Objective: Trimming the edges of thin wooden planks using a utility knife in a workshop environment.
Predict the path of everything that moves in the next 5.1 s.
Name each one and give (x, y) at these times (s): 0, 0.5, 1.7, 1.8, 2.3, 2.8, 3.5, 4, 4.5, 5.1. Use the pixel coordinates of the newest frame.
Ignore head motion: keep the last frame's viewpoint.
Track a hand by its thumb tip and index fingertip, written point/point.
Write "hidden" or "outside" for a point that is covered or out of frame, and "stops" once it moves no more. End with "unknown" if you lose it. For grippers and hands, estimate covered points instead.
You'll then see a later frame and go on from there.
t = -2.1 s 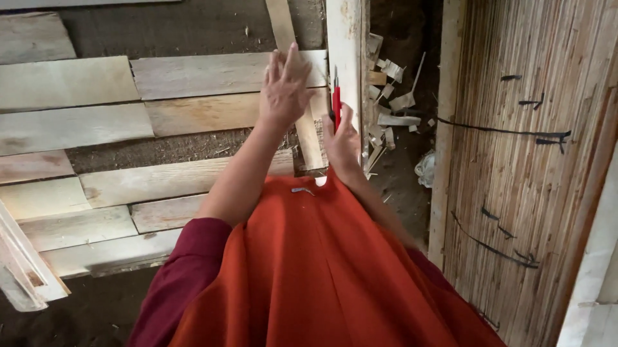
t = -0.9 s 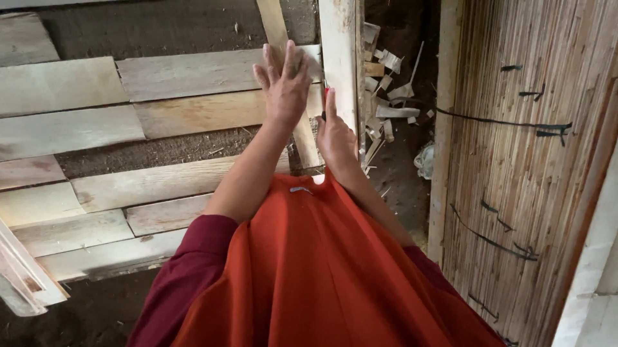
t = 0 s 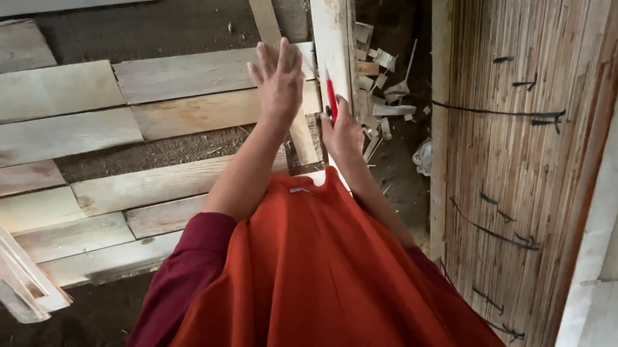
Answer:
red utility knife: (331, 98) (303, 103) (314, 93) (314, 92) (329, 87) (300, 82) (295, 85) (294, 87) (307, 92) (285, 58)
short pale grey plank: (214, 73) (214, 74) (209, 72) (203, 74) (182, 89) stops
narrow tan wood strip: (281, 67) (284, 74) (288, 70) (289, 69) (309, 63) (309, 55) (309, 55) (309, 55) (309, 55) (305, 41)
left hand: (297, 74)/(301, 50) (268, 83)/(271, 39) (267, 64)/(268, 15) (262, 68)/(270, 13) (222, 73)/(237, 26) (274, 66)/(256, 31) (283, 64)/(260, 29) (282, 60)/(257, 28) (273, 70)/(258, 28) (264, 75)/(249, 32)
right hand: (324, 115)/(338, 98) (299, 119)/(309, 114) (292, 121)/(303, 115) (292, 120)/(303, 113) (307, 110)/(318, 100) (296, 103)/(307, 71) (293, 110)/(301, 76) (311, 126)/(300, 83) (305, 111)/(315, 92) (298, 66)/(298, 60)

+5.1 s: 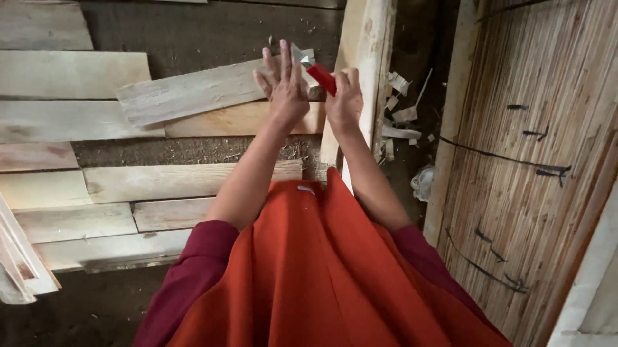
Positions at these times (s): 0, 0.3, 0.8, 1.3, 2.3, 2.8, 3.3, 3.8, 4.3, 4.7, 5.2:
red utility knife: (320, 74) (306, 78) (342, 67) (308, 76) (388, 68) (360, 88) (321, 126) (309, 132) (261, 81) (267, 80) (295, 83)
short pale grey plank: (217, 88) (218, 88) (218, 88) (218, 88) (219, 87) (219, 87) (219, 87) (219, 87) (220, 83) (222, 81) (246, 72)
narrow tan wood strip: (345, 64) (344, 59) (339, 74) (342, 65) (344, 68) (353, 54) (284, 114) (277, 171) stops
left hand: (296, 88)/(291, 45) (291, 95)/(292, 46) (300, 84)/(292, 46) (300, 90)/(296, 48) (323, 99)/(324, 77) (334, 94)/(328, 97) (340, 196)/(350, 177) (292, 144)/(291, 142) (254, 122)/(253, 115) (246, 127)/(243, 111) (250, 113)/(243, 85)
right hand: (330, 84)/(332, 79) (331, 88)/(327, 77) (335, 73)/(337, 66) (320, 81)/(327, 74) (381, 81)/(389, 79) (345, 98)/(358, 93) (313, 150)/(313, 134) (293, 147)/(303, 139) (273, 84)/(273, 77) (276, 96)/(277, 71) (303, 93)/(306, 78)

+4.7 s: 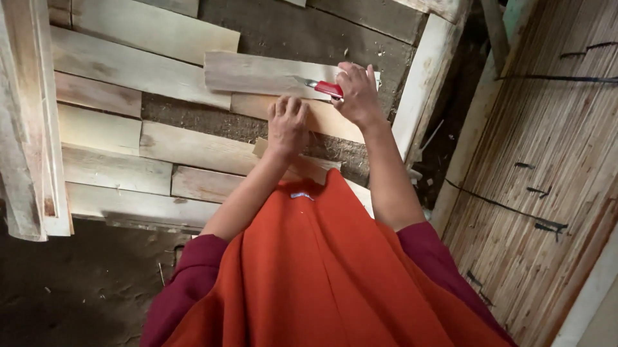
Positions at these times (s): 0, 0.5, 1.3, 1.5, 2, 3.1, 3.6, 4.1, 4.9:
red utility knife: (326, 89) (350, 97) (354, 95) (373, 90) (346, 95) (352, 109) (325, 138) (325, 80) (313, 21)
short pale grey plank: (290, 78) (316, 75) (317, 81) (320, 81) (319, 79) (328, 79) stops
left hand: (300, 124)/(303, 108) (307, 112)/(312, 86) (322, 106)/(317, 77) (322, 105)/(318, 75) (326, 94)/(327, 68) (328, 110)/(318, 80) (300, 160)/(302, 136) (282, 111)/(280, 83) outside
right hand: (330, 104)/(337, 83) (353, 108)/(362, 95) (353, 101)/(363, 94) (362, 97)/(376, 96) (341, 109)/(354, 94) (339, 117)/(348, 119) (313, 147)/(323, 142) (313, 92)/(327, 79) (309, 44)/(322, 20)

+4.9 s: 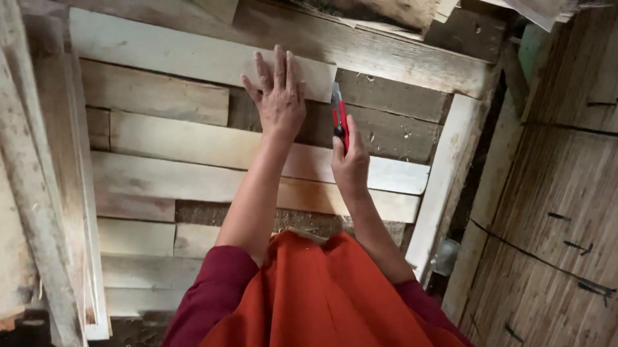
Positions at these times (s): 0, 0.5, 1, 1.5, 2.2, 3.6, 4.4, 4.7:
left hand: (302, 83)/(289, 54) (306, 82)/(290, 54) (307, 82)/(291, 53) (307, 80)/(291, 52) (300, 78)/(283, 51) (309, 79)/(267, 48) stops

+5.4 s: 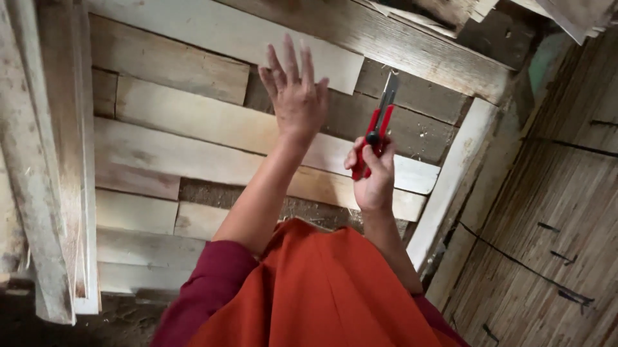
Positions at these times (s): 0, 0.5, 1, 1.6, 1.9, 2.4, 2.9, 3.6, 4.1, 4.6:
red utility knife: (378, 128) (337, 216) (273, 255) (125, 240) (99, 241) (99, 207) (53, 229) (122, 278) (240, 273) (338, 216)
long pale plank with brown stains: hidden hidden hidden (14, 199) outside outside outside (7, 244) (151, 221) (286, 191)
left hand: (326, 78)/(304, 44) (320, 219)/(323, 198) (223, 252)/(215, 241) (65, 258)/(15, 231) (10, 270)/outside outside outside outside (162, 242)/(159, 236) (312, 235)/(313, 221)
right hand: (365, 147)/(373, 140) (331, 228)/(326, 217) (249, 263)/(262, 264) (119, 257)/(129, 256) (90, 260)/(105, 254) (79, 231)/(101, 212) (38, 246)/(52, 240) (134, 266)/(113, 272) (234, 262)/(243, 285) (332, 228)/(348, 225)

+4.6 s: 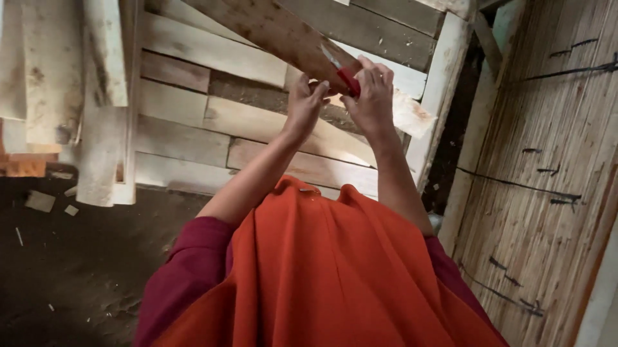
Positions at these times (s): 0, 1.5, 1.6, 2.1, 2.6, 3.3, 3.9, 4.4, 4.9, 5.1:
red utility knife: (347, 78) (364, 44) (368, 40) (360, 29) (358, 28) (357, 25) (362, 28) (362, 28) (372, 26) (370, 25)
long pale plank with brown stains: (304, 48) (368, 32) (370, 27) (369, 18) (364, 18) stops
left hand: (327, 80)/(328, 74) (345, 31)/(342, 37) (346, 28)/(340, 36) (338, 24)/outside (336, 27)/outside (334, 30)/(322, 2) stops
right hand: (342, 97)/(355, 81) (371, 61)/(380, 16) (373, 56)/(381, 13) (365, 49)/(370, 8) (364, 46)/(368, 7) (363, 46)/(367, 5) (364, 45)/(371, 11) (363, 44)/(372, 11) (368, 37)/(377, 19) (369, 41)/(380, 11)

